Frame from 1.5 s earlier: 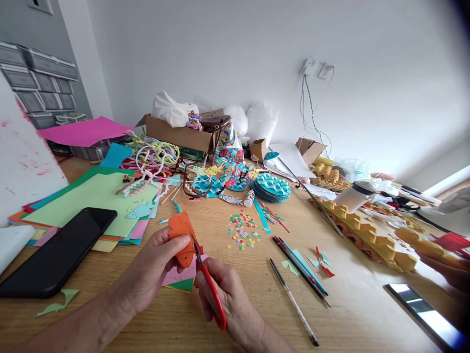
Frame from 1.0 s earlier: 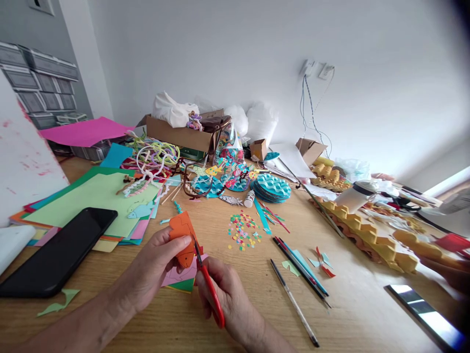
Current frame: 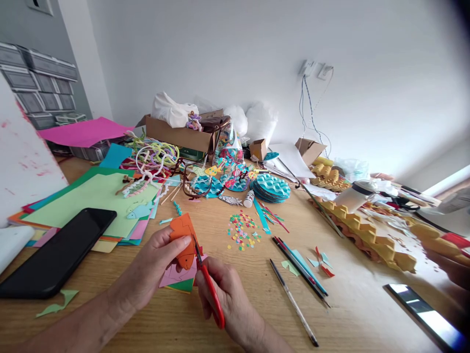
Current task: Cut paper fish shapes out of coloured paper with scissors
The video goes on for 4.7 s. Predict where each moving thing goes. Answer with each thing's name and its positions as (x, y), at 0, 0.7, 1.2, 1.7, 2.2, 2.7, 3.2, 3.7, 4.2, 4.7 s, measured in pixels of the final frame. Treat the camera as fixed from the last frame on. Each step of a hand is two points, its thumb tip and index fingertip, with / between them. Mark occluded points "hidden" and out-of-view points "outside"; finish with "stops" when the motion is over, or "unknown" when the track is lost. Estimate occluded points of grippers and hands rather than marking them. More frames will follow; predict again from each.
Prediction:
left hand: (195, 238)/(188, 250) (195, 235)/(189, 246) (192, 236)/(187, 245) (192, 237)/(187, 244) (191, 237)/(182, 247) (191, 235)/(184, 245) (191, 236)/(184, 247) (190, 232)/(189, 240) (195, 236)/(191, 242) (196, 237)/(192, 245)

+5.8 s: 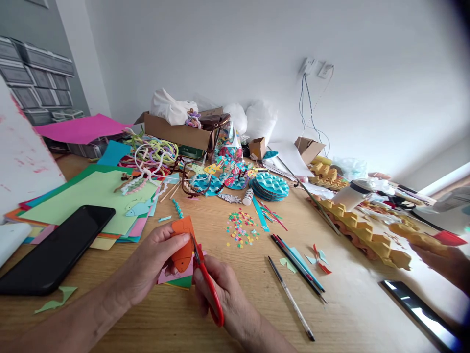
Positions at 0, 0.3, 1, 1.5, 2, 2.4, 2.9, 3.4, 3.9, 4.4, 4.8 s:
orange paper fish: (183, 243) (183, 244) (183, 244) (185, 248) (184, 248) (186, 252) (184, 252) (183, 252) (183, 253) (181, 252) (174, 252)
right hand: (191, 263)/(196, 288) (189, 266)/(198, 288) (190, 265)/(196, 287) (192, 264)/(197, 287) (192, 266)/(197, 287) (191, 265)/(199, 287) (191, 268)/(199, 288) (192, 265)/(199, 290) (193, 264)/(200, 289) (191, 266)/(200, 289) (187, 274)/(203, 293)

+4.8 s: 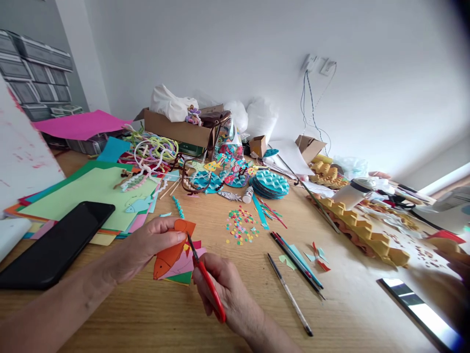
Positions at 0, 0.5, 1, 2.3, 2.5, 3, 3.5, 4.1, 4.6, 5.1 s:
orange paper fish: (174, 248) (169, 245) (168, 245) (183, 222) (178, 224) stops
right hand: (187, 270)/(203, 289) (189, 271)/(203, 291) (191, 272)/(200, 291) (201, 253)/(202, 280) (196, 258)/(198, 284) (191, 260)/(197, 285) (191, 260)/(198, 284) (191, 260)/(198, 285) stops

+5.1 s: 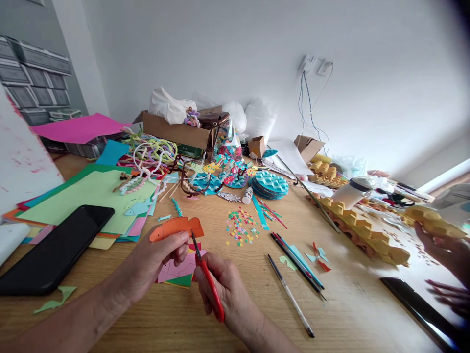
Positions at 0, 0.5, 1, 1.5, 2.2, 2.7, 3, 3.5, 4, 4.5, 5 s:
red-handled scissors: (205, 271) (200, 276) (206, 274) (213, 281) (212, 281) (213, 282) stops
orange paper fish: (176, 228) (167, 245) (183, 247) (198, 247) (197, 247) (197, 248) (196, 250) (197, 249) (199, 251) (197, 254) (196, 256)
left hand: (192, 231)/(182, 247) (183, 226)/(178, 233) (189, 228)/(184, 231) (193, 232)/(188, 244) (194, 231)/(186, 246) (194, 231)/(184, 245) (193, 233)/(184, 247) (194, 233)/(186, 247) stops
right hand: (190, 266)/(200, 286) (185, 272)/(202, 288) (194, 262)/(198, 285) (198, 266)/(197, 287) (198, 264)/(198, 289) (196, 263)/(200, 290) (193, 265)/(194, 287) (195, 265)/(198, 289) (196, 265)/(198, 290) (196, 265)/(197, 291) (198, 264)/(190, 291)

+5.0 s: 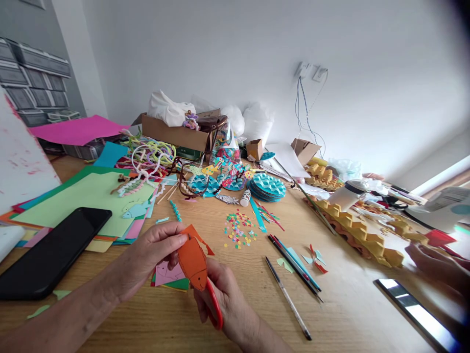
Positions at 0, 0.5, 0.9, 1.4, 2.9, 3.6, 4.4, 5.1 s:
red-handled scissors: (210, 288) (209, 287) (206, 287) (206, 287) (203, 280) stops
orange paper fish: (193, 258) (190, 265) (185, 269) (185, 271) (171, 275) (162, 276) stops
left hand: (191, 236)/(186, 249) (191, 240)/(184, 258) (189, 243)/(180, 259) (189, 244)/(184, 260) (189, 243)/(175, 259) (183, 246)/(171, 256) stops
right hand: (196, 266)/(188, 294) (193, 269)/(188, 293) (188, 272)/(192, 295) (185, 275)/(194, 295) stops

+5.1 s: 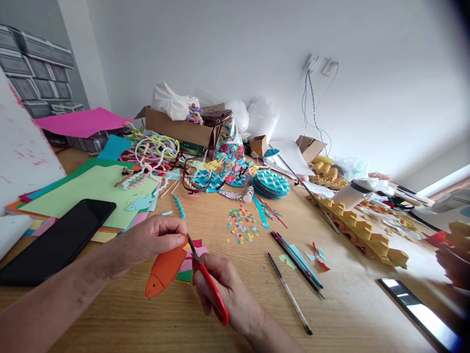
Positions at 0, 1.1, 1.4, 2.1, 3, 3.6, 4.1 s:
red-handled scissors: (206, 275) (204, 274) (204, 275) (203, 277) (221, 255) (241, 240) (222, 255)
orange paper fish: (167, 267) (165, 270) (165, 270) (160, 271) (165, 284) (200, 237) (176, 238)
left hand: (188, 238)/(175, 249) (187, 240)/(175, 250) (188, 240)/(175, 249) (186, 243)/(171, 252) (194, 266)/(187, 263) (203, 241)/(200, 242) (205, 241)/(193, 254)
right hand: (189, 269)/(199, 288) (190, 275)/(201, 290) (191, 275)/(202, 289) (190, 276)/(205, 291) (198, 266)/(209, 255) (223, 243)/(229, 237) (205, 253)/(211, 254)

